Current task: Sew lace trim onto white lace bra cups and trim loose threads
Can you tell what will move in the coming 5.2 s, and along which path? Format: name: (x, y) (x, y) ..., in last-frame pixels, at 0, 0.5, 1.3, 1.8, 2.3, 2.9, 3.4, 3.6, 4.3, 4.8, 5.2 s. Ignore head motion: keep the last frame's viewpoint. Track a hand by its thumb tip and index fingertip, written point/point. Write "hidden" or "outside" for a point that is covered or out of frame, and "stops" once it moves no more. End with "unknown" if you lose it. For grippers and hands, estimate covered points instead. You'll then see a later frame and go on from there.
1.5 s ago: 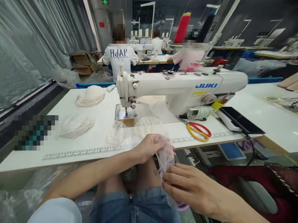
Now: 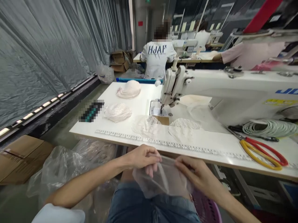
white lace cup piece: (149, 126) (149, 126) (149, 126) (149, 126) (149, 126) (149, 126) (149, 126) (156, 125) (159, 125) stops
white lace cup piece: (184, 129) (184, 129) (184, 129) (184, 129) (184, 129) (184, 129) (189, 131) (197, 119) (203, 119) stops
sheer white mesh piece: (163, 178) (149, 128) (152, 129) (152, 129) (152, 129) (152, 129) (152, 129) (156, 129) stops
sheer white mesh piece: hidden hidden (216, 128) (203, 167) (182, 187) (187, 182) (194, 133) (200, 119) (205, 118) stops
left hand: (165, 159)/(162, 164) (150, 114)/(151, 115) (215, 123)/(212, 135) (212, 147)/(210, 152) (181, 168)/(183, 168) (182, 156)/(179, 163) (146, 124)/(150, 119) (148, 135)/(150, 127) (160, 113)/(158, 116) (158, 114)/(157, 118) (158, 115)/(158, 117)
right hand: (175, 163)/(178, 172) (165, 123)/(165, 126) (223, 124)/(214, 124) (224, 161)/(219, 149) (185, 158)/(187, 166) (200, 158)/(204, 165) (196, 124)/(198, 124) (204, 118)/(208, 121) (169, 119)/(167, 117) (167, 117)/(163, 116) (168, 117)/(162, 117)

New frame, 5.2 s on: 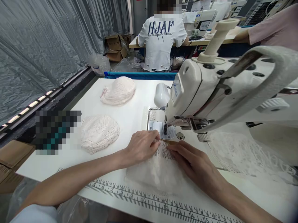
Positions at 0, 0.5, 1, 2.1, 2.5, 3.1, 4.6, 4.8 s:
white lace cup piece: (161, 164) (160, 163) (163, 160) (166, 146) (166, 144) (165, 145) (160, 121) (159, 120)
sheer white mesh piece: (156, 174) (156, 174) (159, 173) (166, 167) (167, 165) (165, 162) (150, 116) (151, 116)
left hand: (157, 140)/(158, 142) (157, 139)/(158, 136) (161, 146)/(163, 140) (165, 173)/(160, 163) (168, 161)/(163, 154) (158, 159)/(161, 164) (167, 144)/(165, 137) (167, 142)/(165, 136)
right hand: (176, 151)/(166, 149) (174, 152)/(165, 147) (171, 159)/(169, 148) (168, 189)/(170, 169) (175, 156)/(177, 164) (176, 168)/(169, 167) (173, 145)/(169, 133) (174, 144)/(170, 133)

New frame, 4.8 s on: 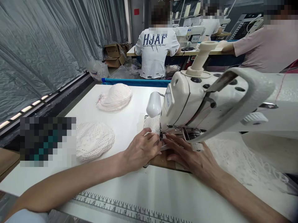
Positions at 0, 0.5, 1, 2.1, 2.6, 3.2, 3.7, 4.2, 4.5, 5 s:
white lace cup piece: (155, 127) (155, 130) (155, 126) outside outside outside outside outside outside outside
sheer white mesh piece: (146, 123) (145, 126) (145, 121) outside hidden outside outside outside outside outside
left hand: (162, 150)/(160, 143) (155, 149)/(156, 152) (158, 145)/(156, 140) outside/(142, 199) unknown
right hand: (169, 152)/(165, 140) (172, 157)/(167, 148) (174, 152)/(170, 144) outside unknown

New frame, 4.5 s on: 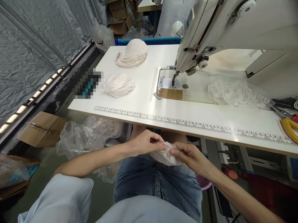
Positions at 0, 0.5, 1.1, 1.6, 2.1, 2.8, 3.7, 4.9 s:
white lace cup piece: (167, 152) (165, 149) (171, 152) (172, 151) (172, 157) (166, 129) (165, 95) (166, 87)
sheer white mesh piece: (164, 159) (164, 155) (170, 162) (168, 158) (168, 172) (170, 139) (156, 102) (155, 74)
left hand: (170, 148)/(167, 149) (168, 141)/(160, 144) (172, 147)/(162, 144) (171, 143)/(163, 139) (185, 146)/(176, 141) (175, 112)/(171, 111) (171, 84)/(173, 83) (168, 80)/(167, 84)
right hand: (170, 149)/(176, 158) (172, 148)/(173, 155) (177, 153)/(179, 159) (189, 167)/(188, 166) (182, 148)/(182, 136) (187, 131)/(178, 131) (180, 92)/(173, 96) (180, 88)/(175, 84)

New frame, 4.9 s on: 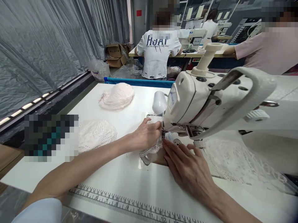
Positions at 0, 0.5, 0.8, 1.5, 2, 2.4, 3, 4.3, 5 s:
white lace cup piece: (153, 146) (154, 132) (154, 133) (154, 127) (146, 180) (149, 211) outside outside outside
sheer white mesh piece: (139, 127) (137, 137) (138, 137) (139, 128) (132, 180) outside hidden outside outside
left hand: (154, 136)/(153, 141) (154, 151)/(160, 155) (155, 153)/(159, 156) (158, 147)/(158, 145) outside/(162, 219) (160, 182)/(153, 178) unknown
right hand: (169, 153)/(163, 144) (174, 155)/(165, 151) (174, 156)/(166, 151) (173, 153)/(167, 149) (160, 169)/(163, 153) (162, 189)/(164, 181) unknown

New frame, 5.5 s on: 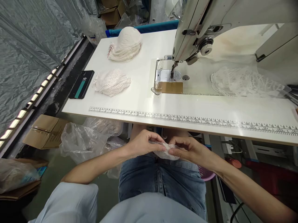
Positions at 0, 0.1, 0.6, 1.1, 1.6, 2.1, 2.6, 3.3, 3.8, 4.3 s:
white lace cup piece: (167, 151) (167, 151) (165, 150) (165, 151) (166, 152) (166, 153) (166, 150) (166, 150) (167, 145) (168, 141)
sheer white mesh piece: (167, 156) (167, 156) (165, 157) (165, 157) (165, 157) (165, 157) (165, 155) (165, 155) (165, 150) (167, 146)
left hand: (168, 148)/(168, 147) (169, 150)/(168, 147) (168, 149)/(166, 151) (168, 150)/(166, 149) (168, 150)/(167, 149) (168, 150)/(168, 147) (169, 148)/(168, 146) (168, 142)/(167, 144) (165, 137)/(162, 138) (168, 133)/(163, 134)
right hand: (169, 152)/(171, 155) (169, 151)/(171, 154) (169, 146)/(166, 144) (170, 145)/(168, 147) (170, 145)/(169, 149) (172, 147)/(170, 151) (171, 144)/(171, 148) (172, 144)/(171, 142) (174, 151)/(177, 155) (172, 134)/(174, 144)

